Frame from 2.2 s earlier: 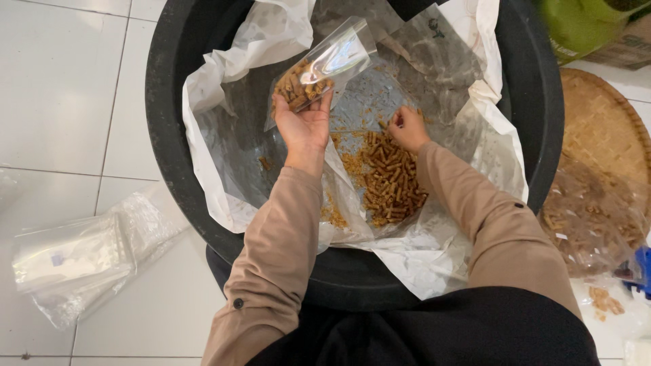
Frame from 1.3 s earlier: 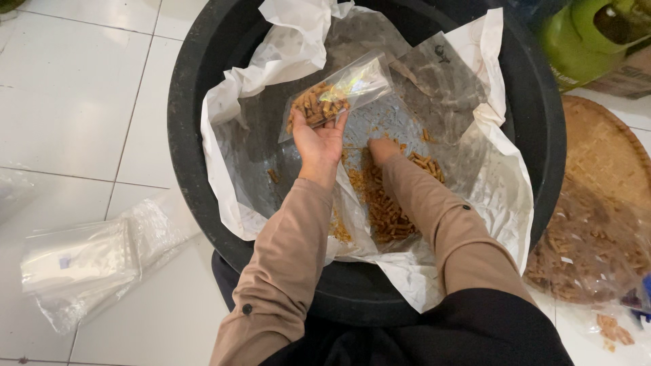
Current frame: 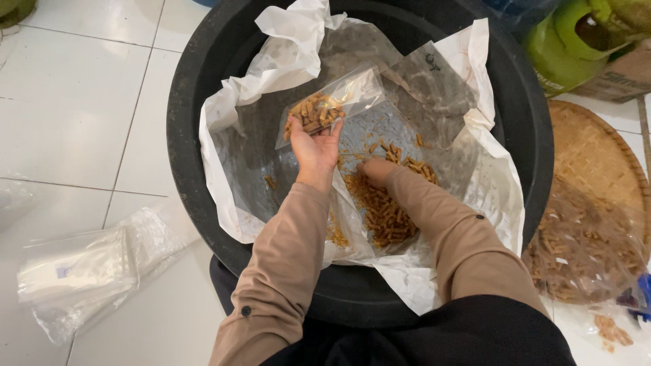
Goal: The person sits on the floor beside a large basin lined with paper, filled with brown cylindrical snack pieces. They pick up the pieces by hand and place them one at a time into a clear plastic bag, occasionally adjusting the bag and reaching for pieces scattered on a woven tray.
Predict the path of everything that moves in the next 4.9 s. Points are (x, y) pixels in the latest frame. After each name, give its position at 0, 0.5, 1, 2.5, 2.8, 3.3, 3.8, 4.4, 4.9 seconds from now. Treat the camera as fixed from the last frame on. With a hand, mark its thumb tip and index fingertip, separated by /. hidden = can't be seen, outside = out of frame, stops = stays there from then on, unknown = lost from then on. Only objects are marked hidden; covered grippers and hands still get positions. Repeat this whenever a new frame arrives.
clear plastic snack bag: (331, 107) (330, 107) (331, 101) (349, 105) (348, 104) (343, 102) (349, 108) (415, 151) outside
handful of brown snack sticks: hidden hidden hidden hidden hidden (368, 146) (408, 75) hidden hidden
left hand: (289, 115)/(307, 102) (288, 116)/(307, 102) (289, 117)/(305, 100) (317, 104)/(328, 95) (315, 104)/(326, 93) (303, 102)/(319, 87) (305, 117)/(324, 99) (371, 133)/(399, 130) (345, 201)/(340, 176)
right hand: (365, 179)/(357, 171) (366, 179)/(354, 174) (413, 78)/(409, 73) (373, 153)/(374, 146) (380, 154)/(374, 145) (358, 148)/(359, 144) (448, 49)/(427, 52) (426, 184)/(428, 143) outside

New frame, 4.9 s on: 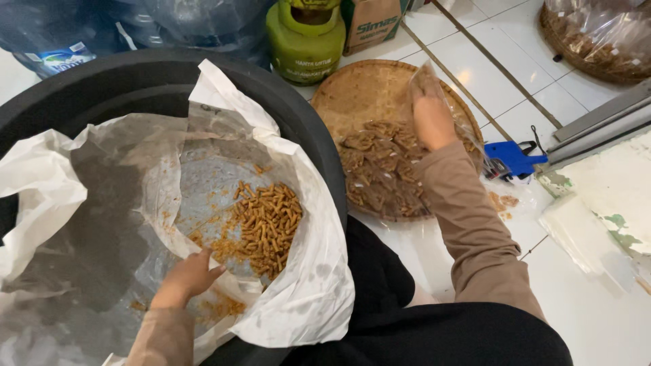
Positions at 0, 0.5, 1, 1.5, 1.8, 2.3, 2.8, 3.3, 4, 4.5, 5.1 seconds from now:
clear plastic snack bag: (425, 94) (351, 150) (348, 167) hidden hidden hidden hidden hidden hidden hidden hidden
clear plastic snack bag: hidden hidden hidden hidden hidden hidden outside outside (234, 165) (216, 206) (154, 181)
left hand: (224, 268)/(209, 248) (226, 267)/(211, 250) (229, 265)/(217, 246) (206, 272)/(199, 243) outside outside outside outside (243, 190)/(239, 181) (185, 214)/(182, 199) (128, 201)/(133, 204)
right hand: (413, 98)/(411, 71) (336, 131)/(334, 131) (335, 176)/(330, 165) (355, 201)/(353, 193) (310, 165)/(297, 134) (221, 234)/(201, 219) (250, 215)/(239, 198) (227, 215)/(209, 200) (255, 107)/(249, 98) (198, 161)/(199, 128) (196, 166)/(191, 141)

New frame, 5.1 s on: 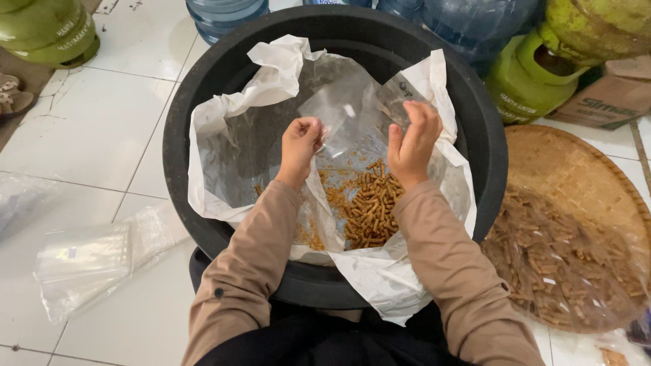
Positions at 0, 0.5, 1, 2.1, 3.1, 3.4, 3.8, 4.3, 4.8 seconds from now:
clear plastic snack bag: (341, 117) (312, 121) (331, 113) (328, 135) (311, 140) (313, 136) (317, 135) (321, 136) (324, 135)
left hand: (317, 118)/(316, 123) (321, 119)/(310, 127) (343, 142)/(333, 109) (286, 111)/(285, 100) (260, 120)/(274, 129) (263, 121)/(275, 127) (267, 119)/(280, 126) (273, 121)/(285, 125) (277, 120)/(289, 122)
right hand: (392, 124)/(405, 103) (339, 160)/(326, 140) (355, 143)/(352, 118) (329, 155)/(308, 139) (383, 165)/(388, 161) (366, 171)/(380, 153) (365, 172)/(370, 163) (361, 183)/(368, 177) (365, 178)/(370, 170)

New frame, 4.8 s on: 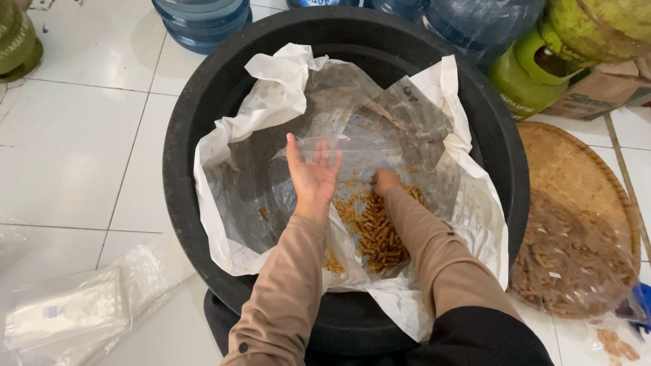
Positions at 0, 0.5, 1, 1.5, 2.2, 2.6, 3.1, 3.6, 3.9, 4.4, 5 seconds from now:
clear plastic snack bag: (338, 151) (337, 150) (333, 139) (332, 142) (337, 147) (339, 147) (341, 147) (343, 149) (344, 150) (340, 147) (334, 137)
handful of brown snack sticks: hidden (392, 185) (391, 112) (308, 163) (309, 163) stops
left hand: (289, 140)/(295, 137) (288, 142)/(297, 141) (281, 151)/(296, 158) (279, 152)/(297, 152) (280, 152)/(300, 148) (283, 151)/(303, 149) (286, 149)/(306, 144) (290, 149)/(305, 145) (291, 148)/(308, 146) (286, 149)/(310, 144) (281, 149)/(301, 151)
right hand: (368, 184)/(373, 175) (384, 187)/(383, 182) (413, 80)/(401, 85) (380, 130)/(381, 123) (385, 184)/(379, 178) (382, 198)/(373, 184) (374, 194)/(374, 181) (361, 207)/(361, 191) (368, 227)/(362, 209) (388, 237)/(370, 231) (408, 163)/(402, 157)

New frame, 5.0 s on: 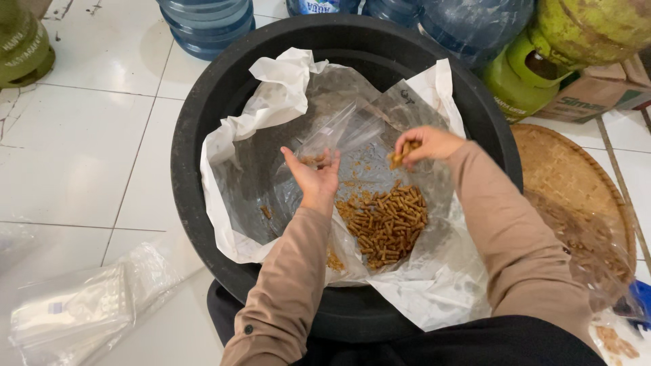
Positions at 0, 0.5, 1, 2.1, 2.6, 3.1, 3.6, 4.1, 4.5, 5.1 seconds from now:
clear plastic snack bag: (334, 137) (339, 134) (325, 126) (331, 128) (336, 132) (337, 133) (339, 135) stops
handful of brown snack sticks: (404, 154) (380, 107) (315, 141) hidden hidden hidden hidden hidden hidden hidden
left hand: (283, 149)/(303, 152) (288, 149)/(314, 144) (268, 152)/(299, 138) (274, 149)/(305, 138) (278, 149)/(310, 139) (281, 150)/(312, 140) (282, 151)/(312, 142) stops
right hand: (406, 162)/(399, 156) (375, 126)/(362, 112) (377, 95)/(373, 82) (347, 199)/(347, 192) (376, 105)/(369, 89) (368, 202)/(363, 187) (358, 241)/(348, 219) (386, 240)/(369, 228) (390, 272)/(371, 266) (400, 233)/(388, 229)

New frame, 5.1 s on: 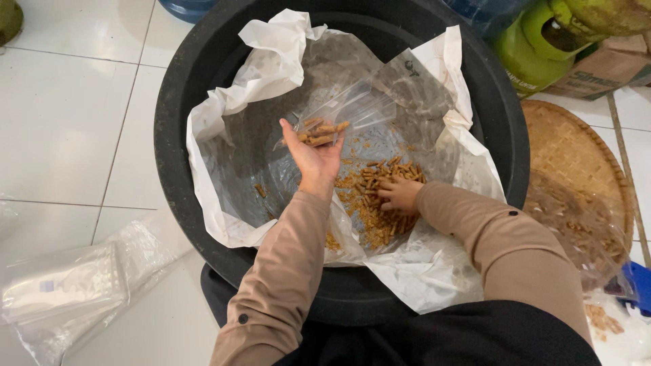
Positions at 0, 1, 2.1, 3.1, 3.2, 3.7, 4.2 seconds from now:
clear plastic snack bag: (340, 114) (346, 113) (328, 113) (331, 119) stops
left hand: (281, 125)/(312, 118) (287, 125)/(315, 117) (279, 105)/(287, 96) (287, 118)/(297, 108) (286, 118)/(298, 108) (287, 118)/(298, 107) (283, 125)/(294, 113)
right hand: (398, 212)/(386, 207) (412, 89)/(401, 82) (388, 104)/(385, 90) (364, 172)/(367, 161) (367, 172)/(365, 160) (377, 166)/(373, 156) (391, 142)/(386, 131)

